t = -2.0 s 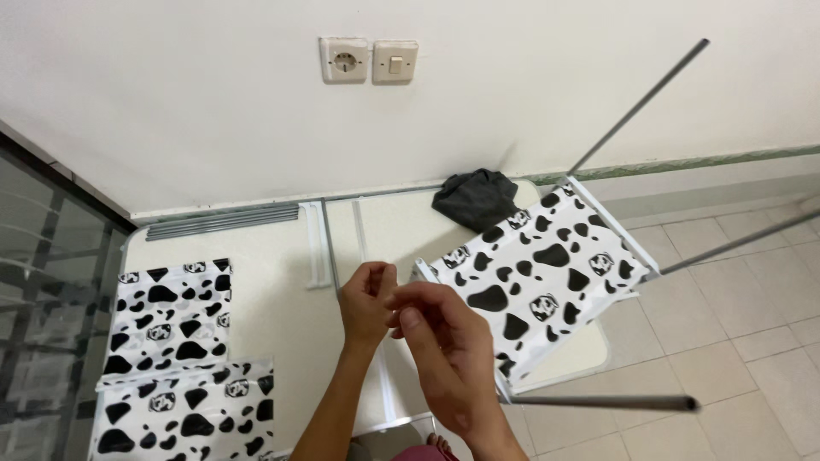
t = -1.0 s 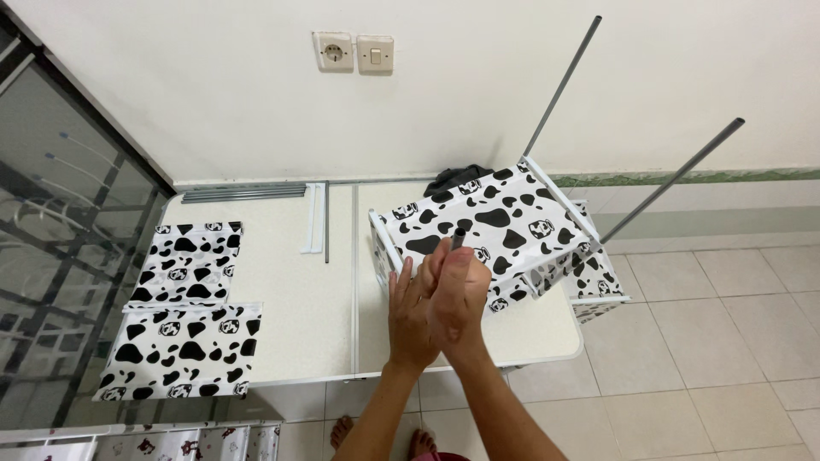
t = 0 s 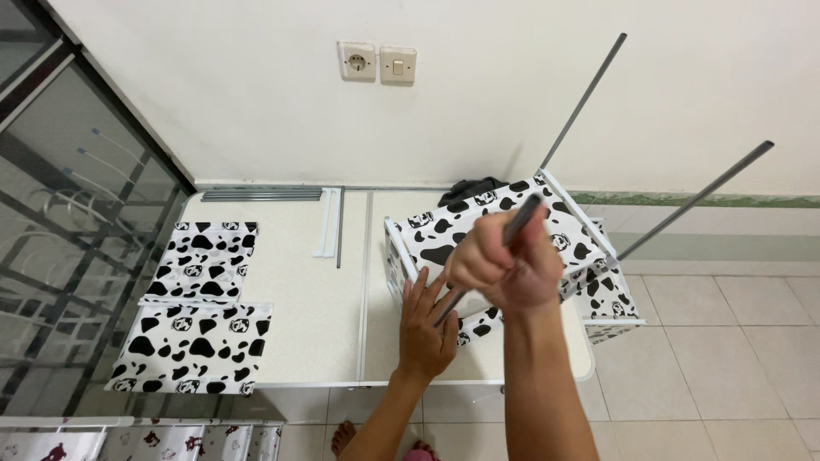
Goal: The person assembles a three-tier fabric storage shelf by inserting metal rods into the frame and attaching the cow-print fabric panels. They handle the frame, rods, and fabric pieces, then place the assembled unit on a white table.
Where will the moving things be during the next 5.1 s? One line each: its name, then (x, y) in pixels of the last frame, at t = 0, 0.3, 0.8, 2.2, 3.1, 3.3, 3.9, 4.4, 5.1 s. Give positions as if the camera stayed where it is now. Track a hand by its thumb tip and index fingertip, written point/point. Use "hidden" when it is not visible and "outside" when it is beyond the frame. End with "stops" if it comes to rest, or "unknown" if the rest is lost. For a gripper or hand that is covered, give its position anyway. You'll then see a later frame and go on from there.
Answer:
gray metal rod: (484, 262) (471, 219) (321, 223) (345, 243) (343, 222) stops
gray metal rod: (694, 201) (694, 201) (694, 201) (694, 201) (694, 201) (694, 201) (661, 163) (664, 166) (658, 177)
cow-print fabric shelf unit: (493, 243) (490, 263) (490, 263) (490, 263) (490, 263) (495, 249) (459, 238) (447, 235) (450, 232)
left hand: (453, 311)/(457, 288) (427, 325)/(403, 286) (330, 292)/(340, 297) (311, 331)/(310, 337) (551, 152)/(556, 144) (597, 217)/(600, 199) (603, 241)/(589, 230) (592, 240)/(580, 237) (597, 245)/(581, 241)
right hand: (539, 201)/(510, 263) (520, 144)/(479, 192) (320, 246)/(317, 241) (346, 261)/(353, 252) (762, 121)/(772, 114) (735, 124)/(752, 121) (691, 126)/(648, 163) (690, 140)/(651, 161) (678, 160)/(642, 184)

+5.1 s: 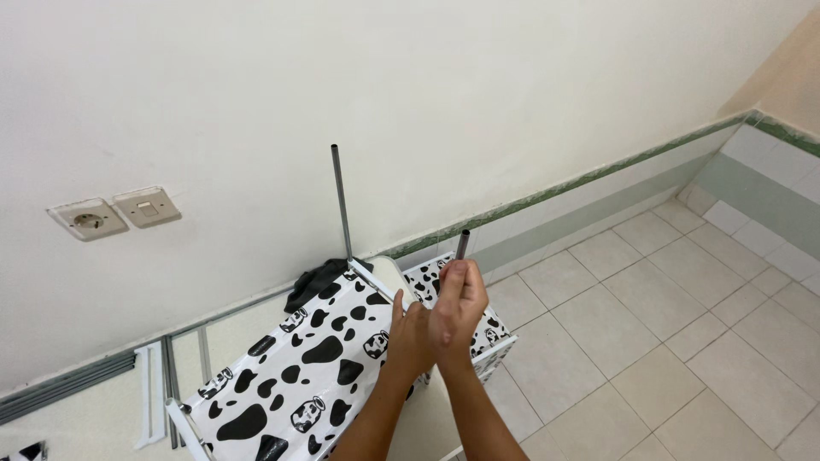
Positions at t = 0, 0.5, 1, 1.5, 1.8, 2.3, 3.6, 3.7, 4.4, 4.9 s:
gray metal rod: (452, 279) (523, 186) (361, 208) outside (63, 411) (192, 395) (164, 369) stops
gray metal rod: (342, 202) (342, 202) (342, 202) (342, 202) (342, 202) (342, 202) (337, 196) (336, 199) (327, 190) (330, 202)
cow-print fabric shelf unit: (297, 371) (294, 375) (305, 385) (305, 385) (305, 385) (305, 385) (331, 376) (329, 372) (308, 367) (312, 377)
left hand: (449, 328)/(434, 327) (455, 337)/(438, 336) (349, 314)/(365, 319) (12, 426)/(35, 395) (82, 453)/(99, 434) outside (346, 251)/(340, 235) (364, 252)/(354, 238) (367, 260)/(350, 268) (358, 272)/(354, 279)
right hand: (460, 261)/(444, 285) (579, 155)/(531, 210) (375, 164)/(337, 193) outside (79, 412)/(96, 393) (197, 402)/(200, 389) (361, 133)/(369, 135) (345, 154)/(339, 161) (332, 127)/(338, 167) (335, 159)/(327, 191)

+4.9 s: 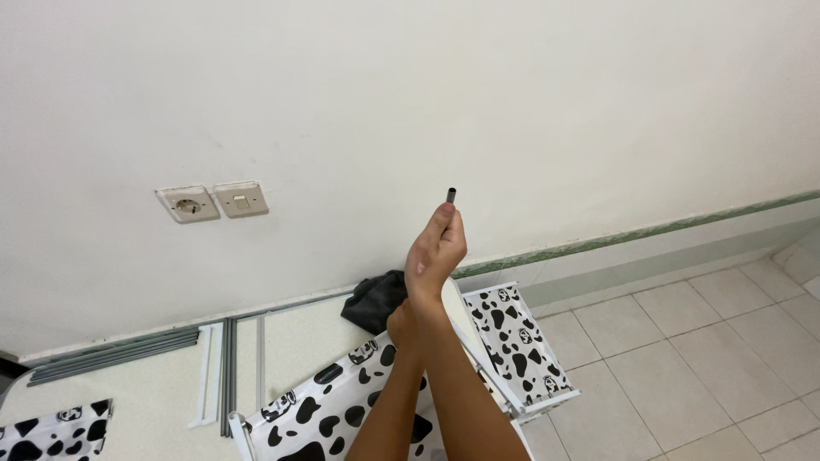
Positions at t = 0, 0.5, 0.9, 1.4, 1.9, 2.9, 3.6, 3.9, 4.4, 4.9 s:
gray metal rod: (433, 248) (433, 246) (437, 250) (435, 240) (446, 248) (186, 206) (263, 394) (269, 391) (258, 390) (241, 386)
cow-print fabric shelf unit: (365, 416) (358, 412) (360, 412) (358, 413) (366, 422) (384, 446) stops
left hand: (430, 311)/(425, 318) (430, 296)/(422, 309) (432, 308)/(424, 315) (430, 295)/(423, 308) (425, 308)/(420, 314) (147, 361)/(157, 343) outside outside outside outside
right hand: (449, 205)/(431, 235) (449, 200)/(434, 235) (448, 222)/(431, 251) (450, 207)/(436, 244) (451, 233)/(431, 266) (108, 287)/(93, 279) (246, 428)/(253, 416) (257, 425)/(260, 415) (241, 415)/(246, 400) (214, 390)/(226, 375)

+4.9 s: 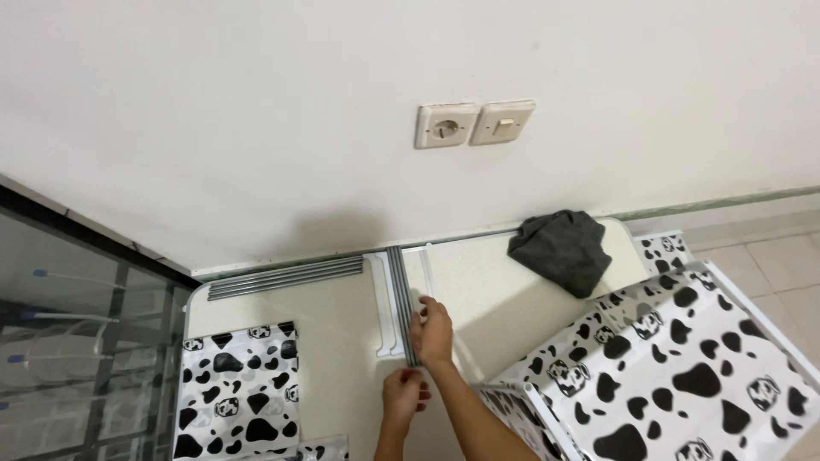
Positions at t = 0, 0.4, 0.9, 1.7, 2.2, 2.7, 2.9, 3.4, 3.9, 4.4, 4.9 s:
gray metal rod: (411, 306) (412, 313) (414, 323) stops
cow-print fabric shelf unit: (666, 378) (666, 378) (671, 397) (663, 374) (644, 377) (651, 380) (653, 381) (658, 381) (661, 381) (652, 361) (633, 357)
left hand: (418, 374)/(422, 377) (433, 318)/(439, 340) (504, 353)/(523, 347) (496, 364)/(495, 353) (504, 362)/(506, 352) (511, 361)/(508, 352) (511, 359)/(509, 349) (509, 357)/(516, 352) (479, 329)/(507, 353) (490, 317)/(514, 346) (474, 293)/(480, 300)
right hand: (415, 310)/(421, 297) (438, 254)/(423, 263) (665, 322)/(655, 305) (520, 383)/(515, 359) (510, 374)/(516, 357) (518, 370)/(516, 357) (521, 369)/(517, 356) (519, 368)/(527, 355) (525, 372)/(532, 365) (530, 373)/(534, 347) outside

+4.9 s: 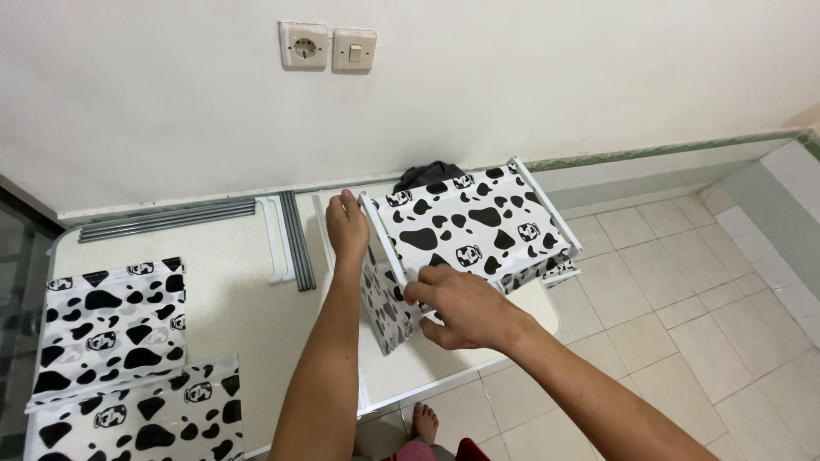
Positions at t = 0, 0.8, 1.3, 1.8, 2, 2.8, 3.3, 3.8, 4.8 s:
cow-print fabric shelf unit: (468, 237) (486, 234) (474, 239) (473, 241) (470, 242) (470, 250) (472, 248) (464, 246) (460, 242)
left hand: (347, 193)/(356, 207) (386, 325)/(389, 313) (395, 325)/(386, 318) (412, 317)/(401, 307) (406, 318)/(399, 310) (389, 327)/(383, 305) (405, 330)/(402, 292) (403, 321)/(399, 268) (390, 317)/(391, 269)
right hand: (427, 323)/(422, 300) (386, 320)/(402, 321) (381, 313)/(405, 333) (397, 311)/(406, 316) (393, 313)/(402, 318) (394, 322)/(389, 315) (387, 326)/(369, 318) (369, 320)/(362, 320) (331, 319)/(371, 303)

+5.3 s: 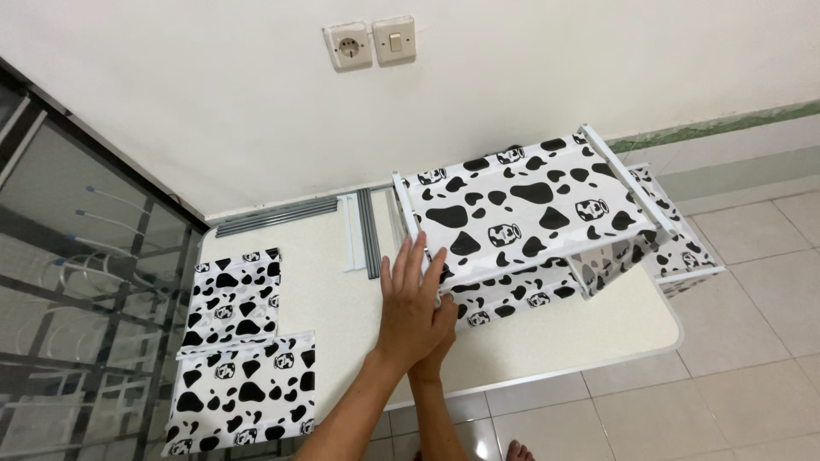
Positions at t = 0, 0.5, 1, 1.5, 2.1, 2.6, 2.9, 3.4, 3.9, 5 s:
cow-print fabric shelf unit: (519, 220) (530, 230) (530, 230) (533, 228) (526, 228) (525, 223) (520, 224) (520, 226) (525, 220) (533, 229)
left hand: (451, 299)/(440, 250) (428, 334)/(419, 292) (469, 331)/(450, 311) (476, 339)/(456, 304) (470, 329)/(453, 321) (462, 306)/(459, 310) (468, 308)/(456, 314) (460, 308)/(453, 317) (458, 309)/(450, 316) (457, 295)/(441, 309)
right hand: (414, 307)/(436, 295) (475, 340)/(487, 310) (505, 341)/(501, 323) (487, 329)/(482, 309) (449, 315)/(481, 330) (443, 300)/(470, 312) (461, 316)/(443, 303) (453, 319)/(446, 301) (456, 316)/(446, 305) (477, 299)/(446, 264)

